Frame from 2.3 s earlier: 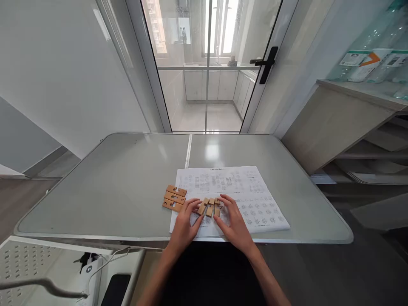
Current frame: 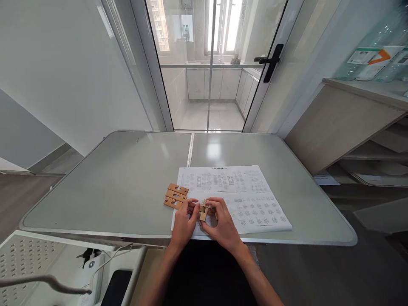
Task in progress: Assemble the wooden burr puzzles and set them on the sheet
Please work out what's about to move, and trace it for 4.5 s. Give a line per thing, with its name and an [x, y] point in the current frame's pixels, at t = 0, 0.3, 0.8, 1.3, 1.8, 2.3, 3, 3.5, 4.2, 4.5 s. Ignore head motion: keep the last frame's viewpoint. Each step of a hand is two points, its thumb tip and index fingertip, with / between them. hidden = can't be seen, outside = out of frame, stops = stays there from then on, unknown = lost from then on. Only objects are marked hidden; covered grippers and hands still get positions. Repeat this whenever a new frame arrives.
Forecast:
left hand: [199, 204]/[199, 202] [200, 205]/[198, 203] [200, 208]/[196, 203] [207, 213]/[199, 200] [200, 209]/[199, 199] [203, 216]/[202, 198] [207, 217]/[203, 199] [207, 218]/[205, 204] [207, 223]/[203, 202] [207, 224]/[204, 202]
right hand: [205, 219]/[205, 205] [206, 219]/[206, 201] [207, 220]/[205, 201] [207, 220]/[205, 201] [207, 215]/[203, 201] [209, 212]/[204, 207] stops

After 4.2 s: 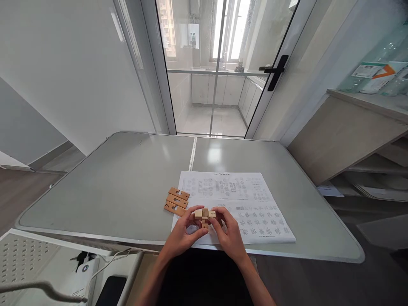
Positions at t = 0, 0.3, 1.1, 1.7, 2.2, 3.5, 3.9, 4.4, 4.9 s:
light notched wooden block: [205, 213] [205, 214] [203, 217] [204, 222] [204, 221] [204, 222] [204, 221] [201, 214] [201, 214]
light notched wooden block: [205, 218] [205, 218] [202, 224] [203, 229] [205, 227] [206, 228] [206, 228] [202, 221] [204, 222]
left hand: [208, 230]/[205, 207] [208, 231]/[206, 208] [199, 216]/[203, 212] [202, 218]/[204, 218] [214, 240]/[208, 219] [215, 243]/[208, 218] [215, 243]/[208, 218] [211, 231]/[204, 210] [212, 233]/[204, 208]
right hand: [212, 218]/[210, 214] [212, 218]/[211, 215] [210, 222]/[209, 220] [210, 223]/[206, 219] [211, 220]/[212, 222] [212, 220]/[210, 222] [212, 220]/[211, 222] [225, 218]/[225, 216] [219, 226]/[221, 222]

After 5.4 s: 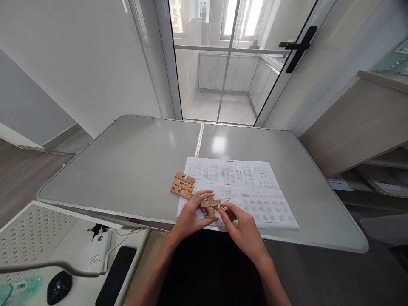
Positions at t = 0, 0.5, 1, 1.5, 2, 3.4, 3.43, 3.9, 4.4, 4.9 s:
light notched wooden block: [210, 203] [211, 205] [211, 208] [211, 207] [211, 208] [272, 171] stops
light notched wooden block: [211, 209] [212, 210] [211, 212] [212, 213] [212, 213] [272, 171] stops
light notched wooden block: [217, 209] [218, 209] [215, 209] [213, 208] [213, 208] [272, 171] stops
left hand: [217, 218]/[215, 195] [216, 217]/[217, 197] [215, 219]/[218, 200] [219, 226]/[216, 200] [219, 225]/[217, 200] [213, 213]/[214, 198] [214, 213]/[214, 199] [215, 213]/[215, 203] [214, 211]/[215, 203] [200, 191]/[186, 177]
right hand: [221, 212]/[218, 209] [220, 213]/[222, 214] [216, 215]/[215, 214] [221, 209]/[217, 205] [220, 208]/[217, 213] [274, 171]/[278, 176] [274, 171]/[278, 176] [269, 180]/[274, 182] [246, 201]/[245, 203] [245, 201]/[244, 203]

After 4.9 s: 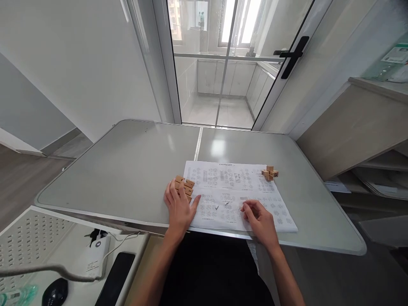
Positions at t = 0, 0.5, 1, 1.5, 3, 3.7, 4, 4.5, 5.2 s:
flat notched wooden slat: [181, 196] [184, 193] [185, 193] [186, 193] [200, 204] [195, 204] [193, 201] stops
flat slotted wooden slat: [184, 189] [186, 186] [188, 187] [190, 188] [208, 202] [207, 202] [207, 201] [208, 200] [214, 198]
flat notched wooden slat: [185, 182] [188, 180] [192, 181] [194, 182] [216, 200] [218, 197] stops
left hand: [199, 194]/[185, 180] [194, 185]/[182, 174] [198, 187]/[186, 173] [196, 189]/[189, 174] [208, 217]/[201, 193] [197, 212]/[202, 192] [196, 205]/[196, 192] [195, 200]/[191, 201] [194, 200]/[194, 201]
right hand: [244, 204]/[243, 206] [245, 204]/[243, 206] [244, 205]/[243, 208] [244, 205]/[242, 208] [226, 205]/[226, 204] [212, 206]/[213, 200] [208, 208]/[210, 201] [210, 205]/[213, 203] [217, 201]/[218, 206]

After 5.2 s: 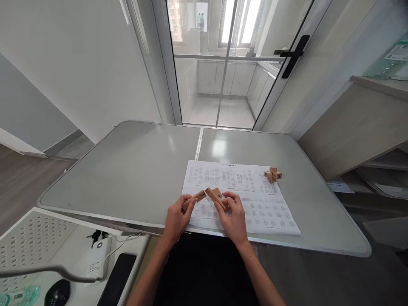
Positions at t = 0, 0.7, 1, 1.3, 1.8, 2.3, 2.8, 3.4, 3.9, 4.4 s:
flat notched wooden slat: [194, 200] [205, 201] [206, 201] [206, 201] [206, 201] [205, 204] [206, 203] [208, 200] stops
flat slotted wooden slat: [215, 199] [220, 198] [217, 196] [217, 196] [215, 198] [222, 195] [216, 196] [208, 202] stops
left hand: [195, 201]/[195, 201] [205, 201]/[207, 205] [204, 202]/[207, 207] [204, 202]/[207, 209] [203, 202]/[206, 208] [206, 203]/[207, 211] [205, 203]/[205, 215] [203, 201]/[201, 214] [202, 201]/[202, 213] [203, 201]/[206, 209]
right hand: [218, 202]/[219, 206] [219, 202]/[220, 204] [217, 203]/[218, 204] [218, 203]/[218, 203] [216, 206]/[215, 204] [223, 201]/[224, 204] [218, 205]/[220, 207] [212, 211]/[212, 212] [211, 212]/[209, 211] [211, 212]/[210, 209]

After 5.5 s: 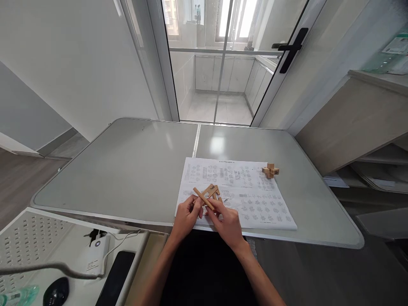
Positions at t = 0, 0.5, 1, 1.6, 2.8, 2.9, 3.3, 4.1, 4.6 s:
flat notched wooden slat: [205, 196] [205, 195] [205, 196] [199, 190] [196, 195] [196, 195] [199, 196] [204, 201] [206, 202]
flat slotted wooden slat: [204, 199] [204, 199] [204, 199] [198, 194] [196, 197] [195, 197] [199, 199] [207, 204] [210, 205]
flat notched wooden slat: [217, 195] [217, 195] [217, 195] [216, 196] [211, 197] [211, 197] [209, 200] stops
left hand: [201, 198]/[201, 209] [203, 198]/[203, 209] [202, 199]/[203, 209] [195, 195]/[198, 205] [199, 200]/[200, 203] [200, 200]/[200, 203] [202, 202]/[203, 204] [208, 209]/[214, 213] [209, 212]/[211, 217]
right hand: [209, 209]/[205, 201] [210, 209]/[206, 202] [209, 209]/[206, 202] [219, 203]/[220, 196] [213, 205]/[212, 207] [213, 206]/[212, 206] [210, 209]/[208, 209] [205, 214]/[206, 213] [206, 215]/[206, 217]

